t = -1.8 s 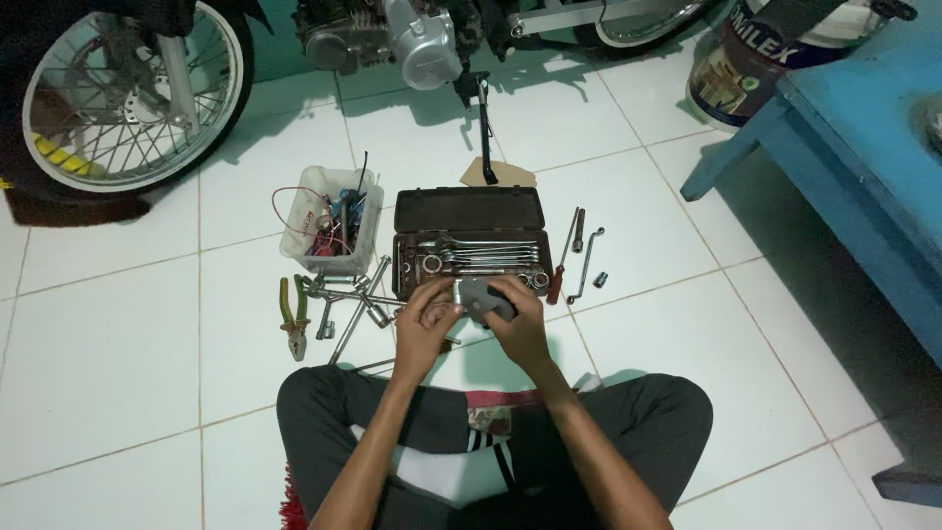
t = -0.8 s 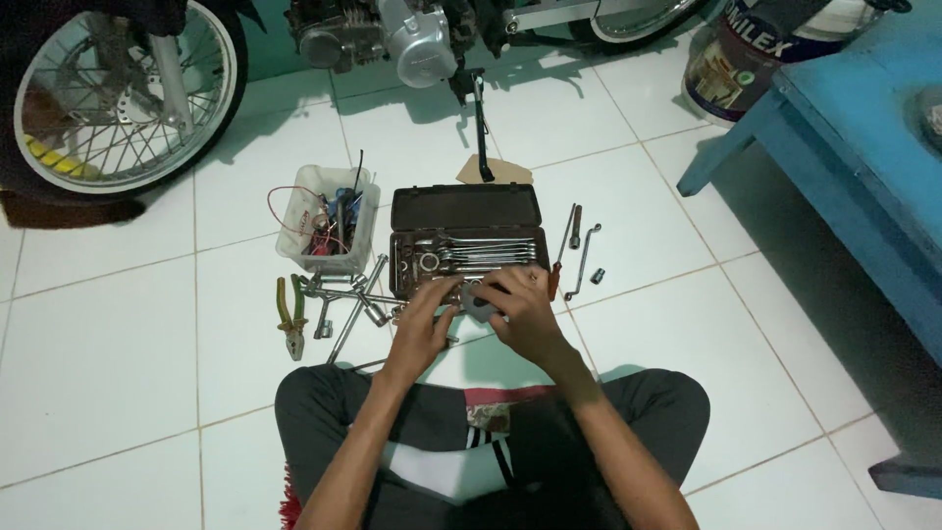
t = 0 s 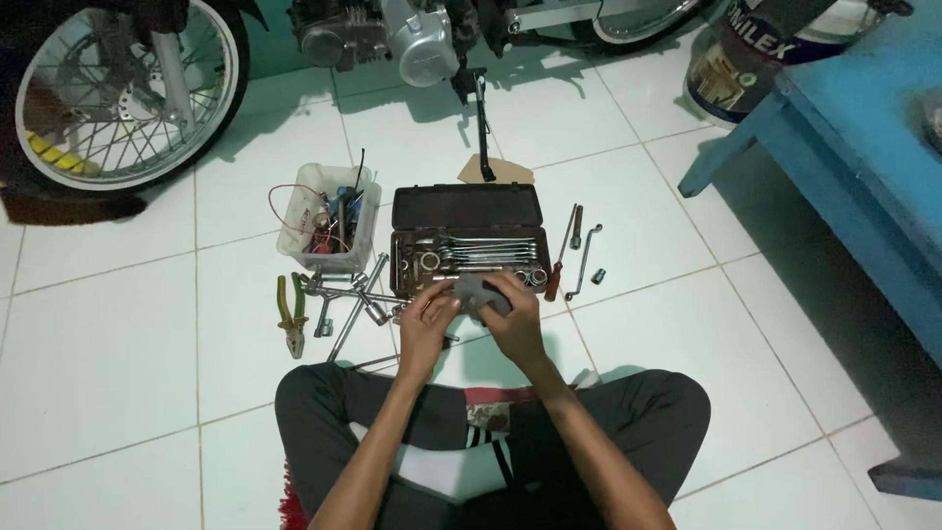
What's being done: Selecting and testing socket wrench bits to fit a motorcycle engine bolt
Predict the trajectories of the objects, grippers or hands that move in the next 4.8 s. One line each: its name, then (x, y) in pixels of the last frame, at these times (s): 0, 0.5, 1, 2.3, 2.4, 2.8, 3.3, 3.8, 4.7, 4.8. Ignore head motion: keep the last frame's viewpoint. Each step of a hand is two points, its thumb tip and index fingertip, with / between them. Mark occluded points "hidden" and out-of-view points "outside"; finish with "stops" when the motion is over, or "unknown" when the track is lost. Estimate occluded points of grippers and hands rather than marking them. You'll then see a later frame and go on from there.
dark grey cloth: (481, 296) (480, 295) (480, 305) (486, 340) (489, 353) (501, 358) stops
chrome socket bit: (452, 291) (454, 293) (453, 292) (447, 299) (446, 300) (457, 301) (469, 290) (468, 290) (486, 274) (487, 273)
left hand: (458, 302)/(451, 279) (456, 302)/(449, 281) (453, 303)/(453, 283) (446, 305)/(435, 289) (447, 308)/(437, 292) (462, 308)/(454, 290) (467, 303)/(457, 278) (465, 301)/(455, 278) (487, 278)/(494, 262) (482, 275)/(491, 263)
right hand: (476, 302)/(472, 278) (481, 300)/(473, 278) (493, 314)/(473, 291) (482, 346)/(484, 332) (488, 356)/(489, 345) (477, 316)/(481, 293) (476, 298)/(481, 276) (473, 301)/(479, 283) (485, 276)/(486, 269) (484, 271)/(487, 271)

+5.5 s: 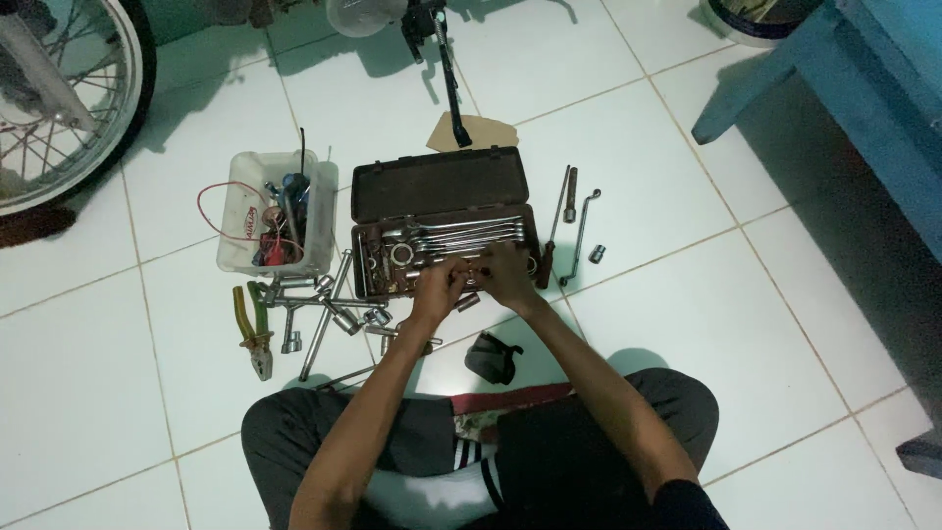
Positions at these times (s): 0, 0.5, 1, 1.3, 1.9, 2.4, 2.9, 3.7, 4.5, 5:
chrome socket bit: (598, 253) (598, 253) (598, 253) (597, 254) (565, 245) (465, 324) (403, 360) (418, 367) (408, 334) (418, 338)
left hand: (465, 275)/(471, 268) (489, 247)/(494, 234) (584, 258)/(585, 245) (591, 258)/(589, 248) (544, 250)/(547, 221) (474, 333)/(450, 279) (432, 352)/(407, 315) (424, 351)/(425, 318) (415, 337)/(409, 323) (424, 339)/(416, 325)
right hand: (474, 275)/(474, 270) (551, 236)/(549, 232) (606, 256)/(600, 251) (602, 255)/(595, 248) (578, 259)/(572, 225) (472, 333)/(466, 290) (414, 361)/(412, 320) (425, 359)/(408, 330) (476, 346)/(479, 317) (483, 361)/(492, 324)

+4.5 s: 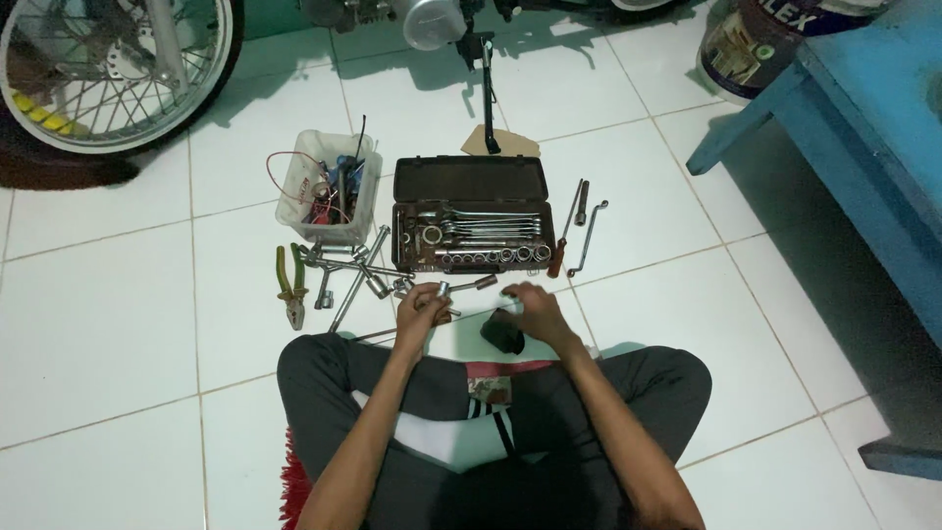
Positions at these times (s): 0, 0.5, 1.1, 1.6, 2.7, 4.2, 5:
dark grey cloth: (503, 333) (499, 333) (484, 299) (476, 313) (475, 315) (485, 208) (488, 206)
chrome socket bit: (443, 290) (447, 302) (458, 316) (454, 309) (455, 310) (453, 194) (456, 204)
left hand: (446, 298)/(440, 287) (449, 306)/(443, 294) (457, 324)/(456, 305) (458, 321)/(448, 296) (460, 323)/(457, 300) (461, 216)/(448, 179) (463, 224)/(450, 187)
right hand: (497, 314)/(501, 290) (497, 337)/(506, 309) (483, 298)/(484, 281) (474, 314)/(475, 297) (474, 320)/(470, 303) (487, 224)/(477, 185) (494, 226)/(485, 191)

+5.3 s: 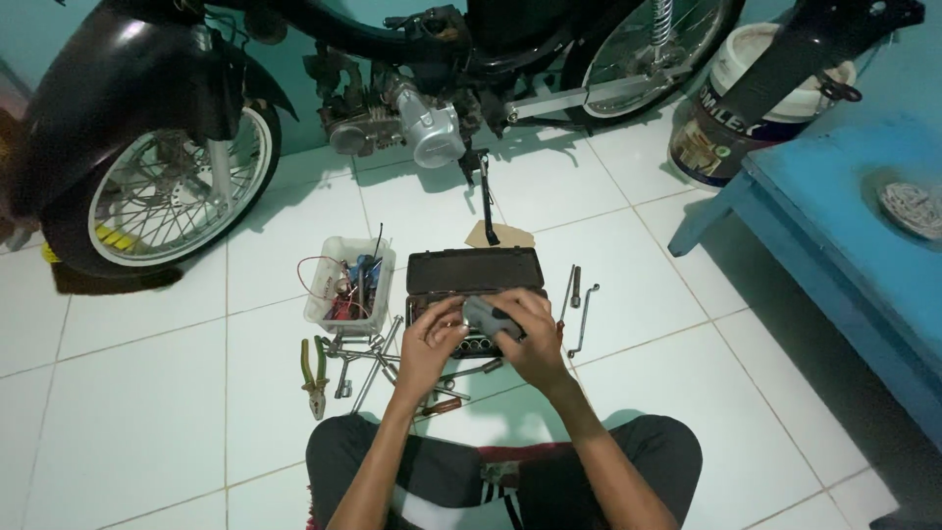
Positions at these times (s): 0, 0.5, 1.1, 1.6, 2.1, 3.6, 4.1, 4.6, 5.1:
left hand: (469, 328)/(458, 297) (464, 326)/(453, 294) (469, 330)/(458, 299) (457, 325)/(445, 294) stops

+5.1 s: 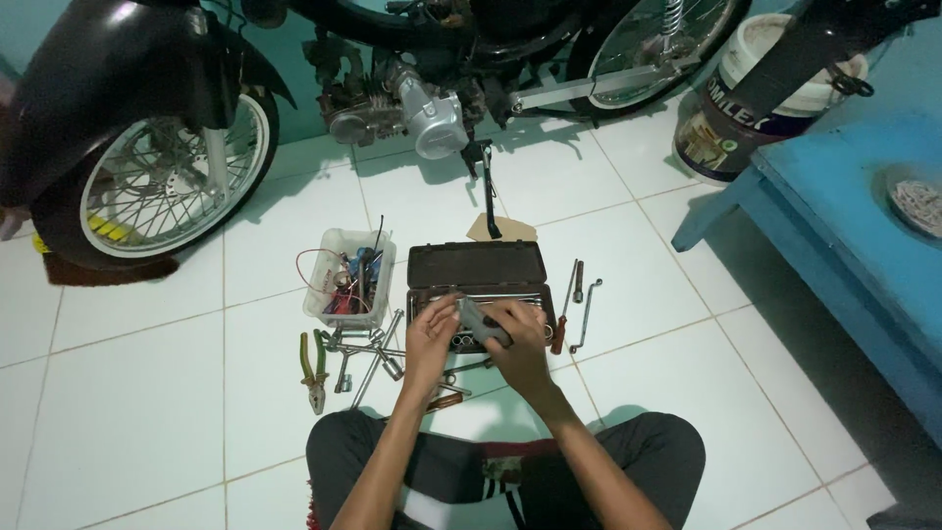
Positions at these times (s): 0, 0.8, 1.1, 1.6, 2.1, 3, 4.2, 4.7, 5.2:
dark grey cloth: (481, 322) (492, 323) (491, 319) (487, 316) (487, 318) (489, 305) stops
right hand: (487, 333)/(481, 310) (500, 330)/(491, 304) (493, 331)/(487, 305) (491, 326)/(485, 301) (497, 329)/(488, 302) (496, 319)/(487, 290) stops

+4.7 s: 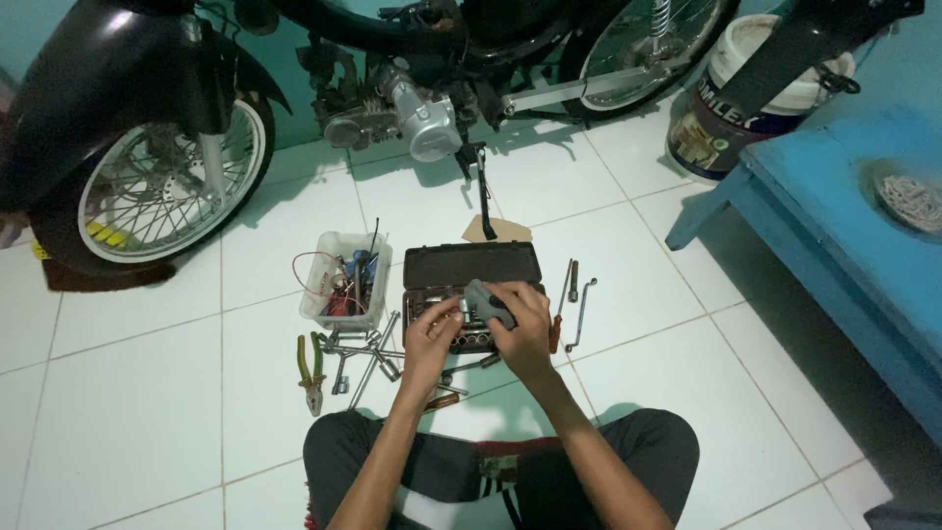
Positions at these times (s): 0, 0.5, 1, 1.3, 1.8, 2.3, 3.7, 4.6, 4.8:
dark grey cloth: (487, 305) (486, 306) (482, 316) (491, 311) (489, 317) (477, 320) (488, 328) (491, 338) (490, 336)
chrome socket bit: (464, 306) (464, 308) (446, 301) (462, 309) (458, 301) (445, 300) (460, 327) (459, 338) (458, 328)
left hand: (461, 317)/(458, 301) (466, 318)/(460, 297) (454, 314)/(442, 292) (469, 321)/(460, 298) (454, 315)/(453, 292) (451, 311)/(450, 297) (462, 341)/(454, 315) (463, 349)/(461, 326) (461, 337)/(460, 316)
right hand: (491, 317)/(483, 288) (492, 321)/(483, 291) (479, 327)/(479, 303) (488, 319)/(486, 296) (488, 323)/(482, 301) (481, 329)/(475, 305) (502, 339)/(479, 309) (495, 342)/(482, 321) (498, 346)/(484, 324)

